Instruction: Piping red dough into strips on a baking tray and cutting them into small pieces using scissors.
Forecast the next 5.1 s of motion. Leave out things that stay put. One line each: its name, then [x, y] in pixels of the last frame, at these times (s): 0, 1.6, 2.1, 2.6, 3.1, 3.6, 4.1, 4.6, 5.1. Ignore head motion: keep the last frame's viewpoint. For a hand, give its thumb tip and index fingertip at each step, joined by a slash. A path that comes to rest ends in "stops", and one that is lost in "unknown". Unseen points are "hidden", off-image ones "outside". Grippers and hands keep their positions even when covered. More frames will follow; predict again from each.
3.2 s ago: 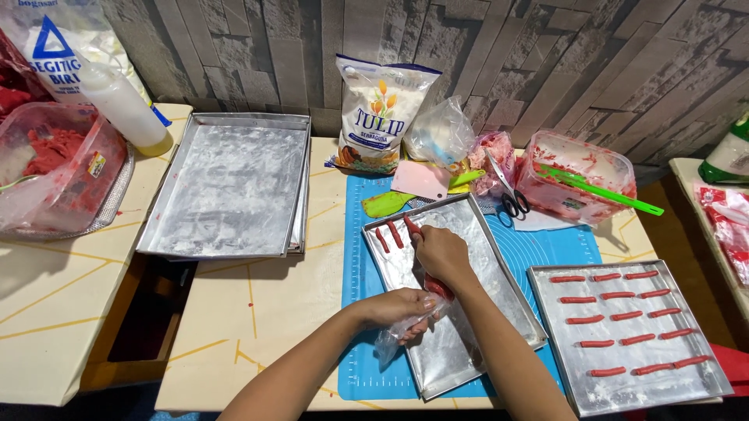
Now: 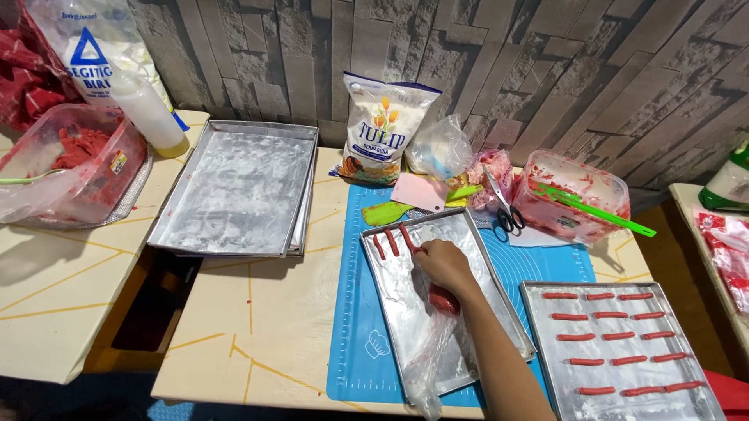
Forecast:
piping bag of red dough: [442, 299] [466, 294] [492, 285] stops
pink microfiber cloth: hidden hidden hidden [241, 332] [292, 280] [341, 168] [305, 118] [340, 153] [343, 157]
right hand: [417, 257]/[418, 260] [434, 254]/[434, 262] [482, 219]/[488, 243] [495, 222]/[505, 247] [492, 221]/[498, 246] [492, 219]/[496, 240] [489, 220]/[492, 240] [495, 221]/[500, 243] [495, 219]/[499, 242]

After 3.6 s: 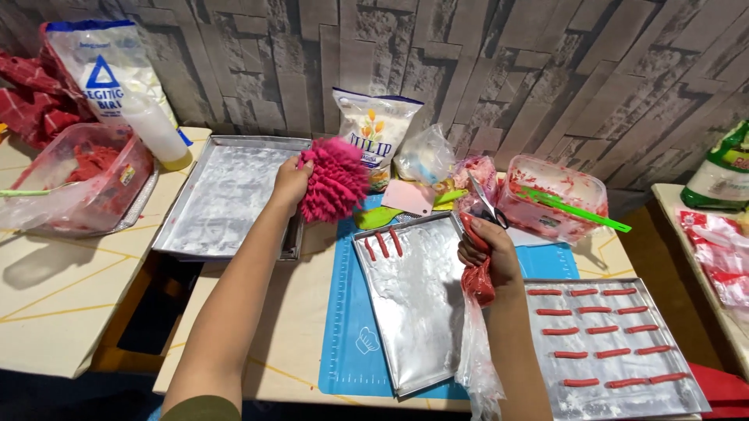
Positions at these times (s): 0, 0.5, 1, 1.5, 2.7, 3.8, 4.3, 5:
piping bag of red dough: [477, 282] [477, 283] [479, 286] [481, 284] [425, 282] [416, 274] [422, 282] [432, 285]
pink microfiber cloth: [334, 179] [298, 133] [332, 164] stops
left hand: [319, 164]/[318, 160] [321, 145]/[306, 125] [347, 203]/[340, 178] [382, 264]/[385, 248] [413, 295]/[419, 320] [407, 289]/[406, 313] [415, 297]/[414, 318] [419, 303]/[421, 328]
right hand: [473, 221]/[478, 241] [471, 223]/[474, 242] [476, 223]/[482, 244] [477, 222]/[482, 243] [435, 232]/[429, 220] [432, 243]/[420, 216] [426, 246]/[425, 236] [449, 254]/[444, 239]

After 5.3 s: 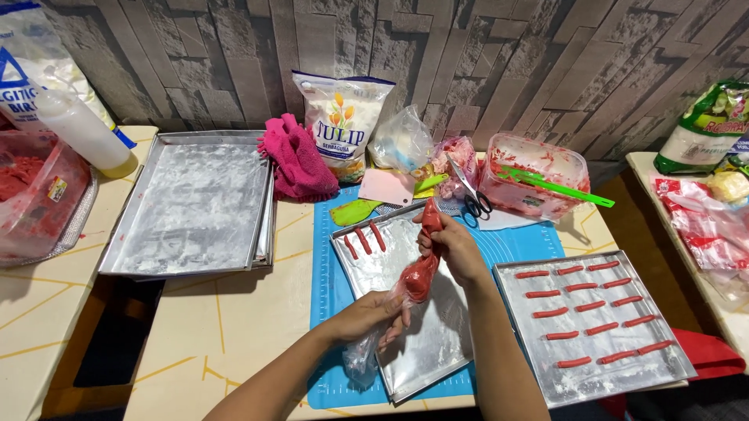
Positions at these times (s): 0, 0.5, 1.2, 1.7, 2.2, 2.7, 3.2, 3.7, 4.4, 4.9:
piping bag of red dough: [419, 278] [434, 282] [410, 275] [408, 278] [414, 279] [413, 278] [412, 278] [413, 281] [418, 284] [421, 286]
left hand: [403, 301]/[408, 326] [411, 314]/[418, 334] [383, 303]/[387, 318] [382, 303]/[390, 314] [393, 312]/[404, 317] [395, 310]/[405, 314] [396, 311]/[405, 315] [396, 313]/[404, 315] [396, 318]/[406, 321] [396, 320]/[409, 324]
right hand: [433, 238]/[417, 222] [432, 225]/[428, 226] [405, 225]/[404, 211] [403, 232]/[401, 229] [403, 230]/[406, 239] [404, 233]/[406, 240] [403, 233]/[407, 246] [403, 237]/[407, 247] [405, 241]/[410, 252] [406, 243]/[412, 256]

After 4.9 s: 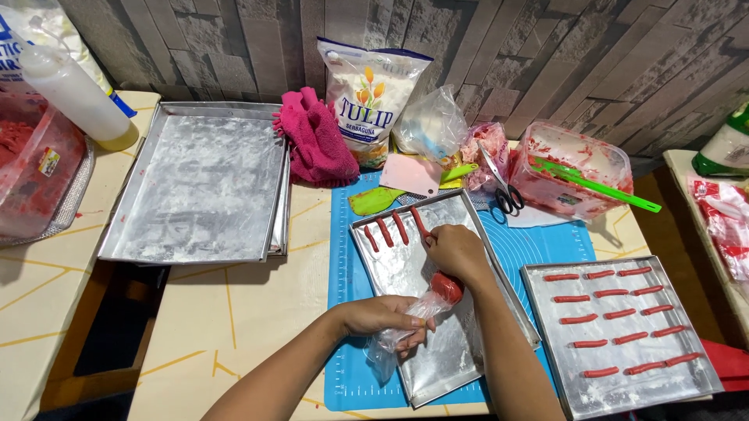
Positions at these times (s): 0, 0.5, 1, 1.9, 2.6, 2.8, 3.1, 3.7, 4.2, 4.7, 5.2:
left hand: [421, 326]/[434, 330] [421, 329]/[435, 329] [421, 328]/[435, 329] [423, 328]/[439, 331] [425, 327]/[436, 328] [427, 329]/[438, 328] [428, 332]/[437, 333] [431, 336]/[446, 334] [429, 331]/[439, 329] [428, 333]/[443, 331] [430, 340]/[444, 319]
right hand: [429, 239]/[434, 252] [431, 243]/[434, 254] [430, 246]/[432, 253] [432, 241]/[437, 254] [430, 251]/[432, 255] [427, 249]/[429, 256] [429, 247]/[432, 255] [434, 246]/[440, 258] [435, 244]/[437, 251] [427, 241]/[432, 253] [441, 217]/[445, 235]

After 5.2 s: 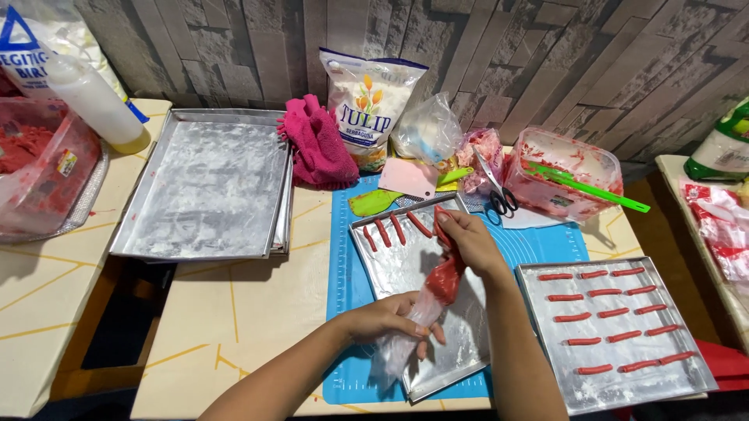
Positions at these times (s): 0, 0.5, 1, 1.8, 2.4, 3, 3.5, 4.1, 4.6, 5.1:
piping bag of red dough: [442, 281] [364, 241] [357, 239] [348, 232] [347, 229] [402, 240] [416, 265] [450, 274] [463, 278] [554, 290]
floured metal baking tray with a few dough strips: [440, 292] [440, 292] [440, 292] [438, 293] [411, 298] stops
left hand: [427, 333]/[441, 314] [370, 249]/[378, 225] [361, 240]/[369, 227] [353, 234]/[360, 222] [354, 236]/[356, 224] [391, 252]/[397, 250] [418, 290]/[418, 318] [426, 312]/[452, 308] [418, 326]/[435, 330] [361, 235]/[368, 224]
right hand: [439, 217]/[442, 234] [446, 226]/[439, 225] [430, 236]/[422, 228] [482, 241]/[482, 232] [475, 240]/[477, 225] [426, 207]/[419, 215] [412, 226]/[403, 216] [442, 227]/[441, 198] [452, 216]/[455, 227] [519, 226]/[503, 240]

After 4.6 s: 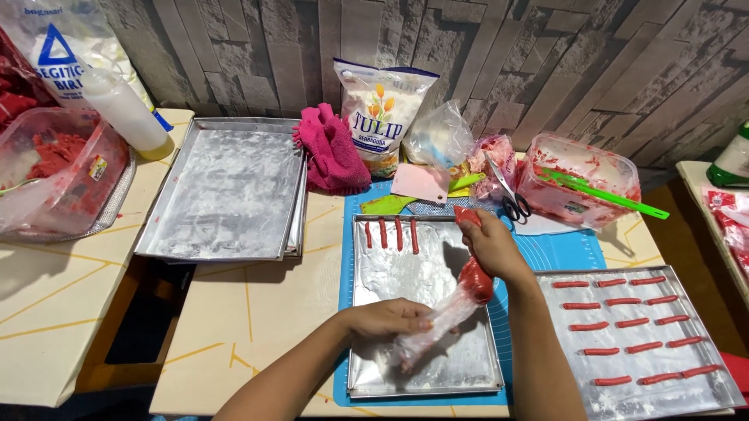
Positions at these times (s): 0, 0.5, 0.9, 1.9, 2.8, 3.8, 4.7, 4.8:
piping bag of red dough: [473, 282] [566, 295] [511, 281] [491, 276] [470, 275] [478, 280] stops
left hand: [427, 329]/[444, 334] [372, 238]/[379, 227] [355, 234]/[348, 213] [348, 237]/[347, 207] [348, 238]/[355, 216] stops
right hand: [462, 220]/[466, 232] [530, 230]/[514, 244] [489, 238]/[488, 226] [465, 220]/[471, 223] [435, 228]/[448, 235] [426, 232]/[440, 241] stops

